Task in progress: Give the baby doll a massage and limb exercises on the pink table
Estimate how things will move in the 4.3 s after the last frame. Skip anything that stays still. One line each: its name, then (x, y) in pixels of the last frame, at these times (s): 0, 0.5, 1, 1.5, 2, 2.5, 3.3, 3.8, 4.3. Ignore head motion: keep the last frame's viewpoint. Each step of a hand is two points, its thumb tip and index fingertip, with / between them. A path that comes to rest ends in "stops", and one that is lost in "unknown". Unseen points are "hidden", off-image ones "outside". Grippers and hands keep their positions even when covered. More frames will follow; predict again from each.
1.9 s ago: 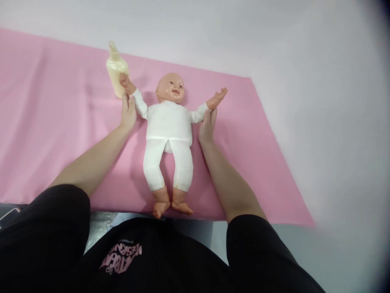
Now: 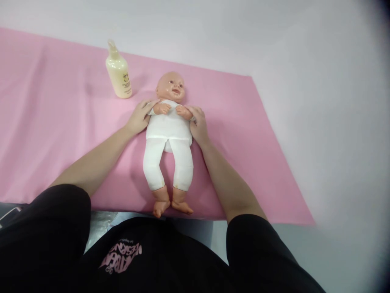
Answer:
left hand: (154, 112)/(158, 102) (155, 113)/(159, 102) (153, 113)/(158, 102) (154, 113)/(159, 102) (154, 113)/(158, 102) (153, 113)/(158, 101) (153, 110)/(152, 96) (136, 97)/(132, 93) (145, 101)/(144, 88)
right hand: (189, 118)/(182, 108) (189, 118)/(183, 107) (190, 117)/(183, 108) (189, 118)/(183, 107) (189, 117)/(183, 108) (189, 117)/(183, 108) (189, 115)/(189, 103) (207, 109)/(222, 96) (204, 110)/(219, 96)

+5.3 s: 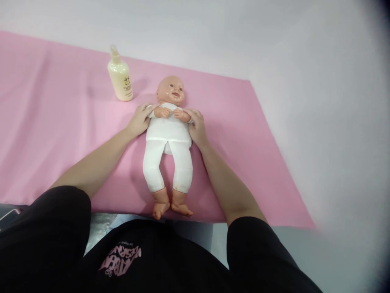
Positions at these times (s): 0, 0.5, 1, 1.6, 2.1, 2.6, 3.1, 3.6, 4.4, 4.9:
left hand: (152, 117)/(159, 106) (151, 119)/(161, 108) (151, 119)/(160, 107) (142, 102)/(138, 95) (129, 97)/(132, 95) (153, 111)/(154, 102) (147, 107)/(147, 97) unknown
right hand: (189, 122)/(181, 111) (187, 125)/(176, 114) (187, 127)/(176, 115) (203, 114)/(214, 99) (205, 114)/(223, 100) (191, 120)/(185, 110) (195, 117)/(200, 104) (201, 113)/(217, 97) (191, 120)/(183, 110) (191, 121)/(183, 111)

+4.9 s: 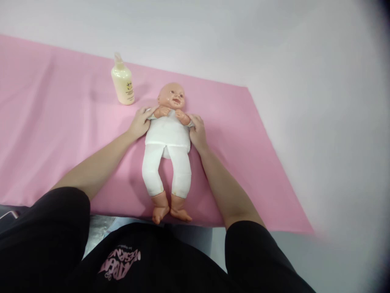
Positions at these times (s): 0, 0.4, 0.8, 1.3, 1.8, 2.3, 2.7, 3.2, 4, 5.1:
left hand: (150, 120)/(158, 107) (153, 116)/(153, 103) (142, 104)/(135, 99) (147, 107)/(139, 98) (151, 111)/(144, 98) (152, 111)/(145, 98) (155, 117)/(155, 104) (149, 110)/(144, 101) (136, 103)/(135, 99) (142, 106)/(141, 97)
right hand: (191, 125)/(183, 115) (191, 123)/(191, 112) (202, 119)/(216, 108) (199, 118)/(214, 102) (194, 119)/(207, 102) (192, 119)/(199, 102) (184, 124)/(185, 113) (197, 118)/(201, 106) (206, 118)/(214, 102) (200, 117)/(205, 102)

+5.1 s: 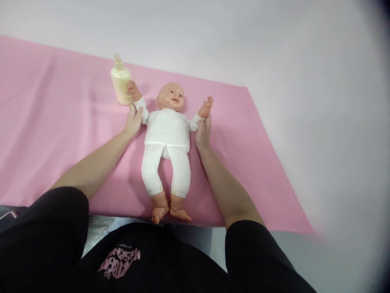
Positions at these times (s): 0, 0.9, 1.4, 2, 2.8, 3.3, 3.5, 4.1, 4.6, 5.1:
right hand: (199, 117)/(204, 102) (194, 116)/(194, 102) (196, 117)/(197, 102) (186, 124)/(183, 112) (187, 126)/(183, 113) (187, 125)/(183, 113) (187, 125)/(182, 113) (199, 119)/(204, 107) (204, 116)/(209, 105) (191, 122)/(191, 110)

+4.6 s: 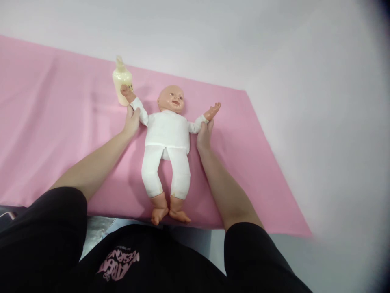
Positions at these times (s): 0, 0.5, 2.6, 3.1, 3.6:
left hand: (140, 104)/(137, 105) (149, 112)/(151, 105) (152, 115)/(152, 105) (154, 121)/(158, 110) (143, 108)/(139, 98)
right hand: (204, 119)/(209, 108) (191, 124)/(191, 112) (190, 123)/(192, 111) (187, 128)/(182, 115) (194, 122)/(200, 109)

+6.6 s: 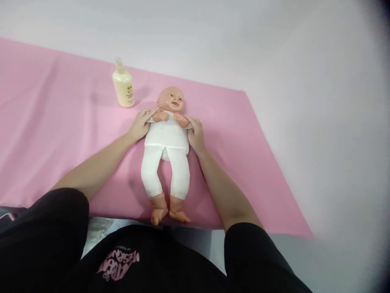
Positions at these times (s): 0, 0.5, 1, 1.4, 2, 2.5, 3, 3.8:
left hand: (149, 123)/(158, 111) (148, 124)/(157, 111) (148, 124)/(158, 111) (148, 115)/(144, 103) (150, 116)/(150, 103) (151, 116)/(149, 103) (135, 106)/(133, 99) (149, 122)/(156, 109)
right hand: (189, 128)/(183, 117) (189, 128)/(182, 117) (189, 128)/(182, 117) (193, 126)/(196, 113) (193, 127)/(192, 113) (192, 128)/(196, 114) (201, 122)/(215, 112) (189, 128)/(182, 118)

